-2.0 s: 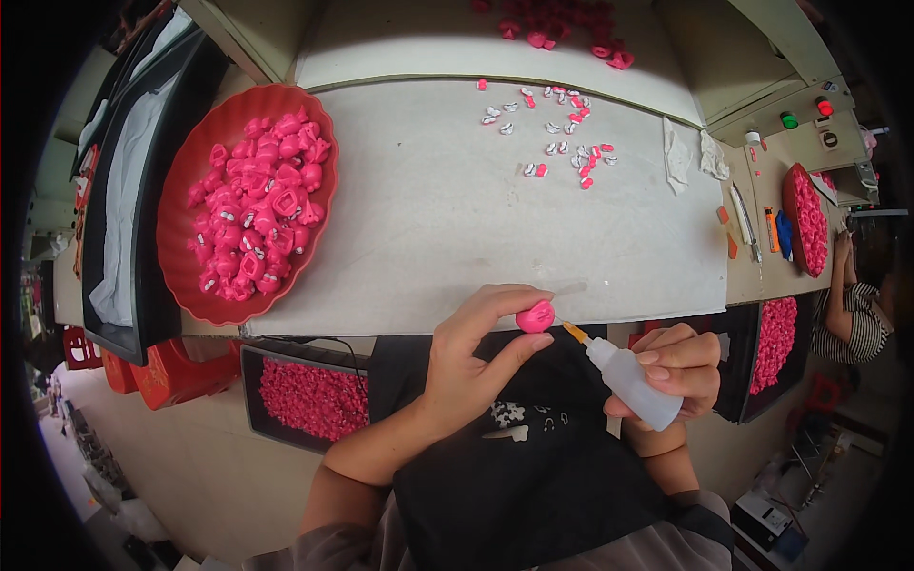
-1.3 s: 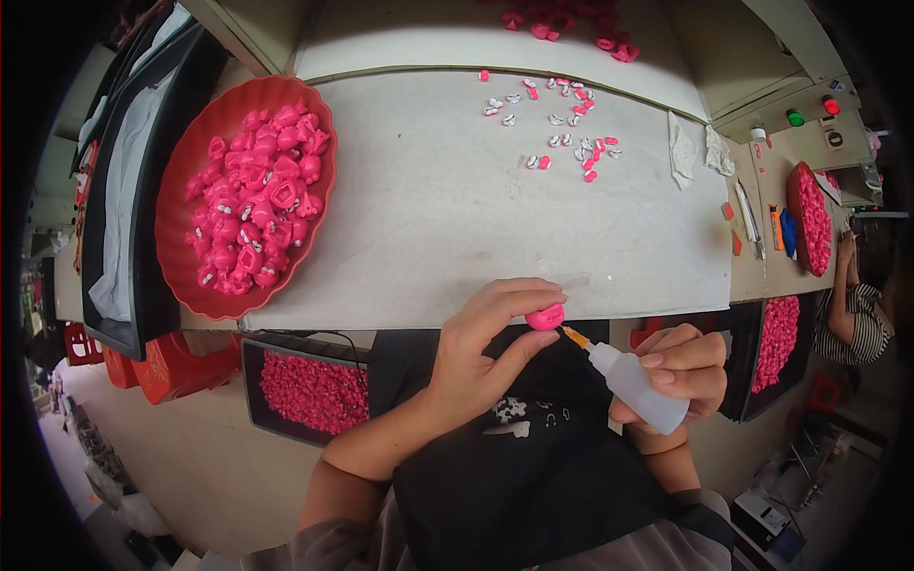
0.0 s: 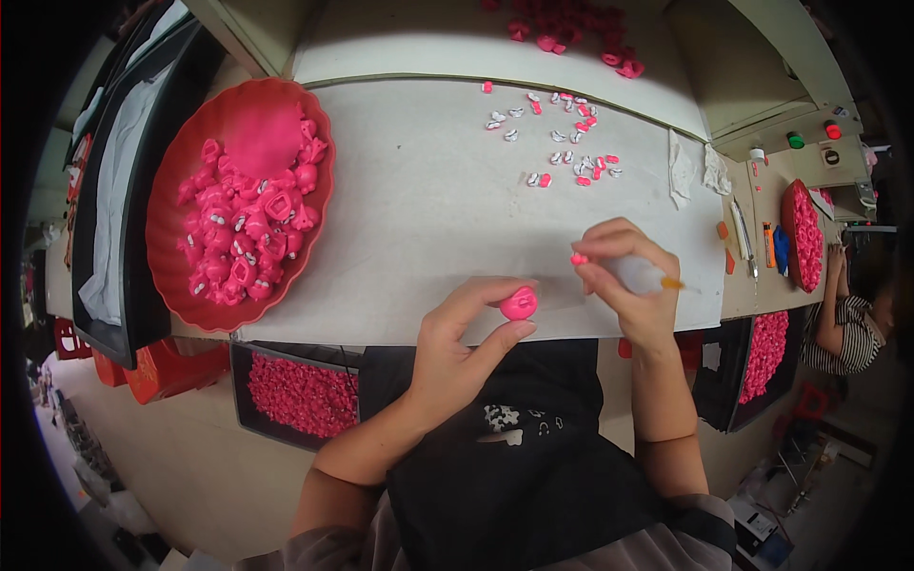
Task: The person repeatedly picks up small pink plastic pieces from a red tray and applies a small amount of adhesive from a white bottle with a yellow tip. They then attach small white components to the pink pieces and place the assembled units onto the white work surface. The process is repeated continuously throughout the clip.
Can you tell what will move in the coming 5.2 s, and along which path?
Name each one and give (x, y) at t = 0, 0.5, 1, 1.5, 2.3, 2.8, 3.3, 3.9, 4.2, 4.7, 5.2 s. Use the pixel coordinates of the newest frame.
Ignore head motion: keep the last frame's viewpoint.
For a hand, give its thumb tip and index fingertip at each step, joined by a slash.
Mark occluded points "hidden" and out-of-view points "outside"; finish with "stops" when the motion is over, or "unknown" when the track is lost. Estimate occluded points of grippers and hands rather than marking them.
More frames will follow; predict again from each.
white glue bottle with yellow tip: (637, 276) (616, 359) (606, 370) (605, 392) (497, 340) (635, 302) (684, 316) (637, 413) (629, 413) (628, 415) (678, 198)
pink plastic toy body: (518, 303) (532, 325) (551, 347) (551, 367) (418, 313) hidden hidden hidden hidden hidden hidden
pink plastic toy body: (518, 31) (518, 31) (518, 31) (518, 31) (518, 31) (518, 31) (532, 214) (532, 335) (533, 335) (539, 339) (511, 309)
small white and pink eye piece: (578, 258) (546, 325) hidden hidden hidden hidden hidden hidden hidden hidden hidden
left hand: (526, 328)/(524, 289) (544, 347)/(543, 304) (554, 365)/(569, 335) (554, 377)/(567, 355) (423, 328)/(428, 290) (496, 26)/(472, 10) (534, 228)/(538, 185) (537, 357)/(542, 315) (539, 357)/(545, 317) (539, 361)/(550, 325) (510, 334)/(518, 293)
right hand: (575, 272)/(582, 255) (549, 333)/(558, 323) (546, 360)/(551, 325) (546, 385)/(544, 347) (446, 356)/(415, 294) (590, 302)/(623, 247) (665, 335)/(683, 310) (587, 451)/(653, 404) (580, 448)/(647, 405) (582, 452)/(645, 407) (656, 202)/(662, 179)

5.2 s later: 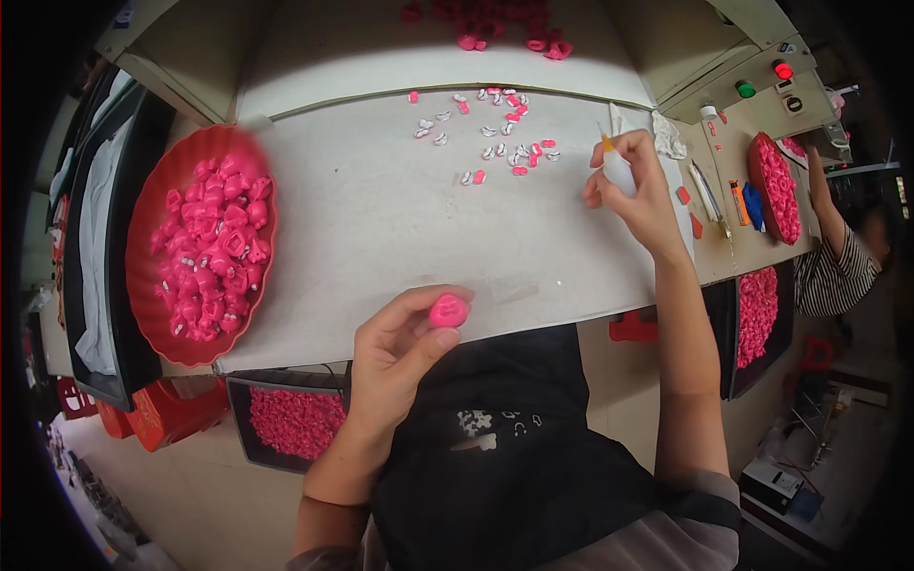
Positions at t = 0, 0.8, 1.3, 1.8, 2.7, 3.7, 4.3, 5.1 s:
white glue bottle with yellow tip: (618, 171) (608, 163) (569, 309) (557, 348) (536, 378) (756, 461) (674, 270) (609, 386)
pink plastic toy body: (448, 310) (466, 308) (484, 330) (488, 349) (475, 366) hidden hidden hidden
pink plastic toy body: (468, 43) (468, 43) (468, 43) (468, 43) (468, 43) (468, 43) (496, 129) (489, 328)
small white and pink eye piece: (548, 143) (575, 155) (513, 318) hidden hidden hidden hidden hidden
left hand: (454, 335)/(456, 294) (475, 332)/(477, 293) (499, 349)/(494, 308) (495, 357)/(509, 324) (488, 373)/(500, 342) (375, 80)/(355, 59) (506, 145)/(500, 108) (503, 349)/(500, 311)
right hand: (596, 180)/(598, 155) (576, 162)/(568, 151) (508, 333)/(514, 315) (498, 363)/(491, 328) (491, 373)/(474, 345) (714, 519)/(737, 530) (666, 294)/(669, 241) (557, 416)/(627, 376)

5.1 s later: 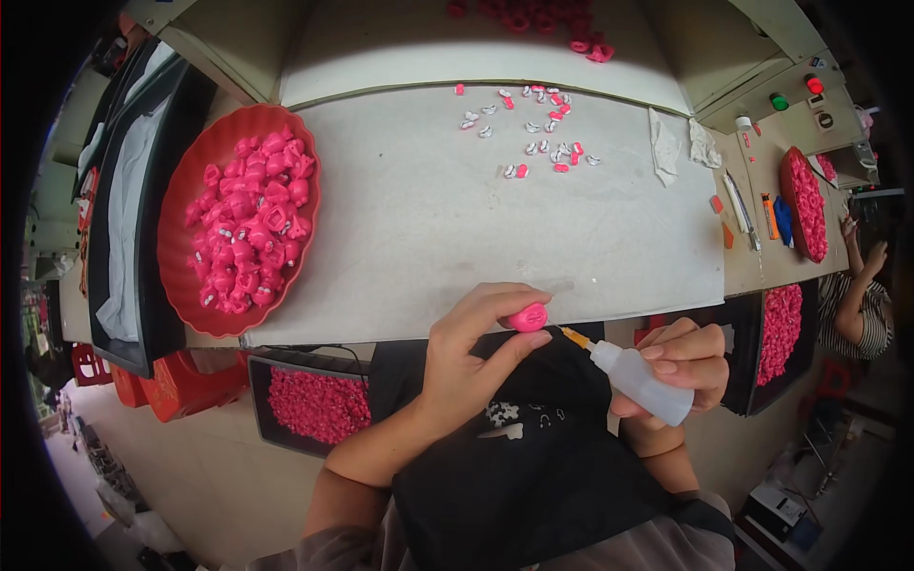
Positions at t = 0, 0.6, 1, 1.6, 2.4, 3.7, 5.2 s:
white glue bottle with yellow tip: (641, 383) (631, 386) (622, 390) (623, 158) (594, 329) (556, 364) (668, 271)
pink plastic toy body: (528, 317) (530, 320) (532, 323) (502, 289) (518, 315) (503, 344) hidden
small white and pink eye piece: (594, 160) (594, 160) (594, 160) (591, 160) (527, 312) hidden hidden
left hand: (539, 339)/(540, 301) (541, 335)/(545, 302) (539, 340)/(543, 306) (509, 309)/(513, 277) (530, 336)/(534, 299) (511, 347)/(530, 333) (498, 189)/(513, 172)
right hand: (587, 409)/(659, 373) (580, 420)/(645, 377) (575, 422)/(635, 378) (600, 165)/(611, 147) (539, 321)/(535, 304) (513, 359)/(497, 326) (656, 286)/(669, 255)

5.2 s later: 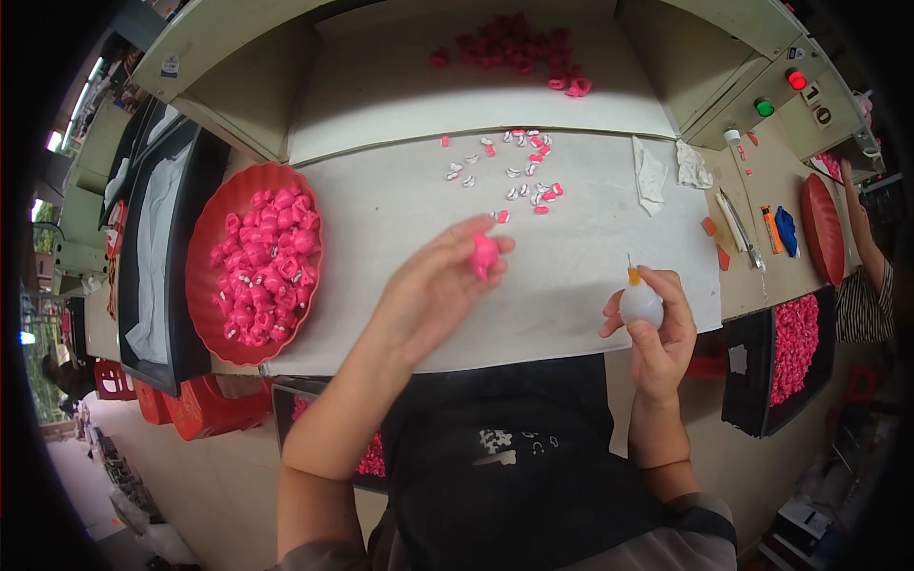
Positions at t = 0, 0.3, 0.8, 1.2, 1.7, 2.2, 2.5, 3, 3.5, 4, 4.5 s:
white glue bottle with yellow tip: (640, 304) (645, 361) (576, 410) (581, 414) (589, 402) (590, 183) (581, 193) (551, 363) (555, 404) (533, 407) (390, 424)
pink plastic toy body: (484, 254) (495, 335) (498, 351) (500, 353) (499, 351) (467, 333) (475, 330) (488, 350) (504, 384) (485, 386) (344, 395)
small white and pink eye piece: (557, 188) (557, 188) (557, 188) (557, 188) (557, 188) (557, 188) (557, 189) (491, 348) hidden hidden hidden
left hand: (466, 241)/(486, 221) (503, 353)/(505, 311) (503, 373)/(506, 337) (509, 370)/(509, 338) (506, 371)/(508, 339) (476, 350)/(477, 320) (485, 349)/(484, 316) (499, 367)/(496, 334) (506, 391)/(521, 371) (487, 396)/(497, 381) (351, 406)/(355, 391)
right hand: (628, 320)/(641, 287) (630, 392)/(665, 336) (536, 442)/(589, 403) (538, 447)/(591, 404) (554, 431)/(604, 387) (571, 189)/(580, 175) (564, 197)/(564, 188) (504, 357)/(500, 340) (509, 397)/(499, 369) (496, 400)/(482, 373) (370, 402)/(340, 387)

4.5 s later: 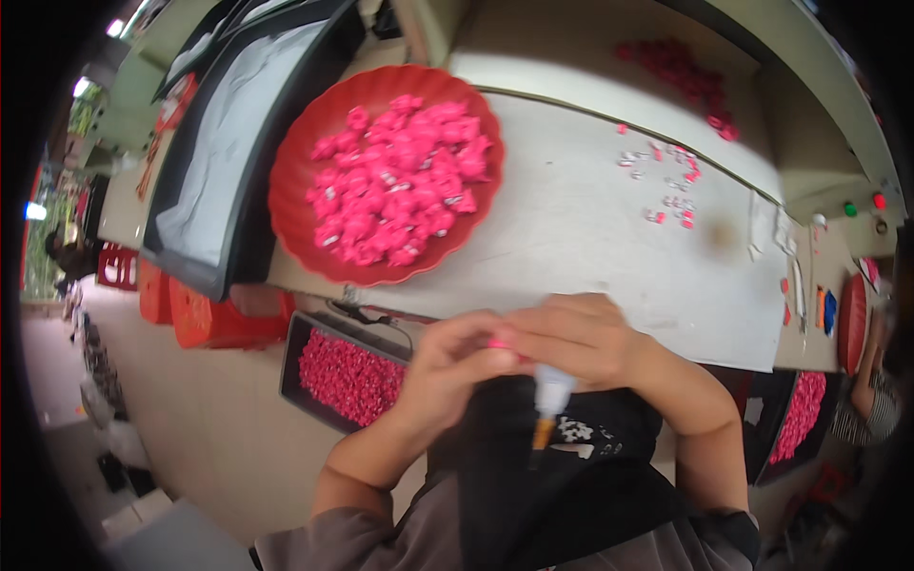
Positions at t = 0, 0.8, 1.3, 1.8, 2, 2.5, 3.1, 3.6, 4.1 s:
white glue bottle with yellow tip: (554, 385) (731, 359) (756, 344) (745, 393) (722, 400) (716, 400) (733, 384) (677, 219) (695, 337)
pink plastic toy body: (624, 51) (604, 46) (665, 298) (643, 326) (643, 328) (647, 332) (639, 326) (605, 304) (622, 319)
small white and pink eye piece: (660, 217) (660, 217) (660, 217) (660, 217) (660, 217) (660, 217) (660, 217) (661, 215) (650, 317)
left hand: (506, 357)/(512, 342) (596, 49)/(599, 43) (657, 285)/(671, 277) (646, 349)/(649, 317) (640, 350)/(650, 319) (644, 350)/(655, 322) (638, 345)/(646, 317) (608, 326)/(613, 294) (625, 338)/(627, 309)
right hand: (524, 358)/(511, 333) (704, 347)/(732, 318) (749, 357)/(761, 332) (716, 424)/(758, 383) (684, 427)/(734, 393) (679, 425)/(729, 393) (699, 406)/(748, 374) (667, 223)/(669, 208) (645, 328)/(653, 315)

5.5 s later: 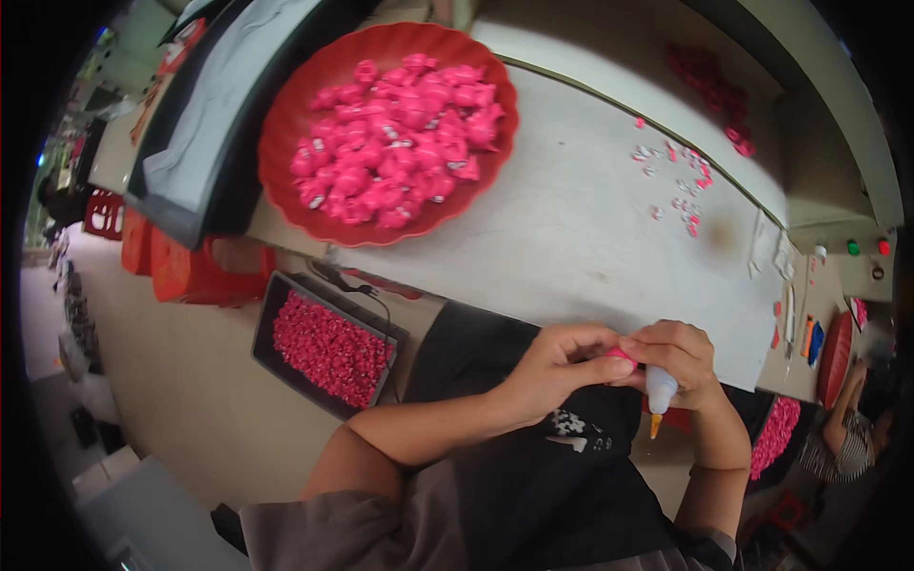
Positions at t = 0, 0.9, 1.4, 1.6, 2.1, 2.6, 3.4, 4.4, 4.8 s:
white glue bottle with yellow tip: (660, 385) (513, 320) (739, 370) (741, 381) (742, 346) (710, 415) (703, 416) (709, 228) (714, 336)
pink plastic toy body: (621, 358) (349, 211) hidden hidden hidden hidden hidden hidden hidden
pink plastic toy body: hidden (749, 149) (749, 149) (736, 170) (669, 254) (638, 326) (643, 335) (618, 304) (629, 314)
small white and pink eye piece: hidden hidden hidden hidden (697, 220) (697, 220) (697, 220) (694, 219) (676, 314)
left hand: (622, 361)/(631, 359) (367, 227)/(354, 194) (739, 156)/(741, 144) (735, 155)/(732, 142) (663, 247)/(665, 223) (629, 347)/(645, 315) (634, 353)/(651, 325) (613, 326)/(624, 296) (628, 340)/(640, 302)
right hand: (616, 379)/(624, 347) (475, 315)/(446, 258) (711, 351)/(736, 330) (718, 365)/(739, 345) (727, 355)/(748, 331) (666, 428)/(723, 409) (660, 432)/(715, 410) (696, 223)/(701, 215) (665, 318)/(676, 305)

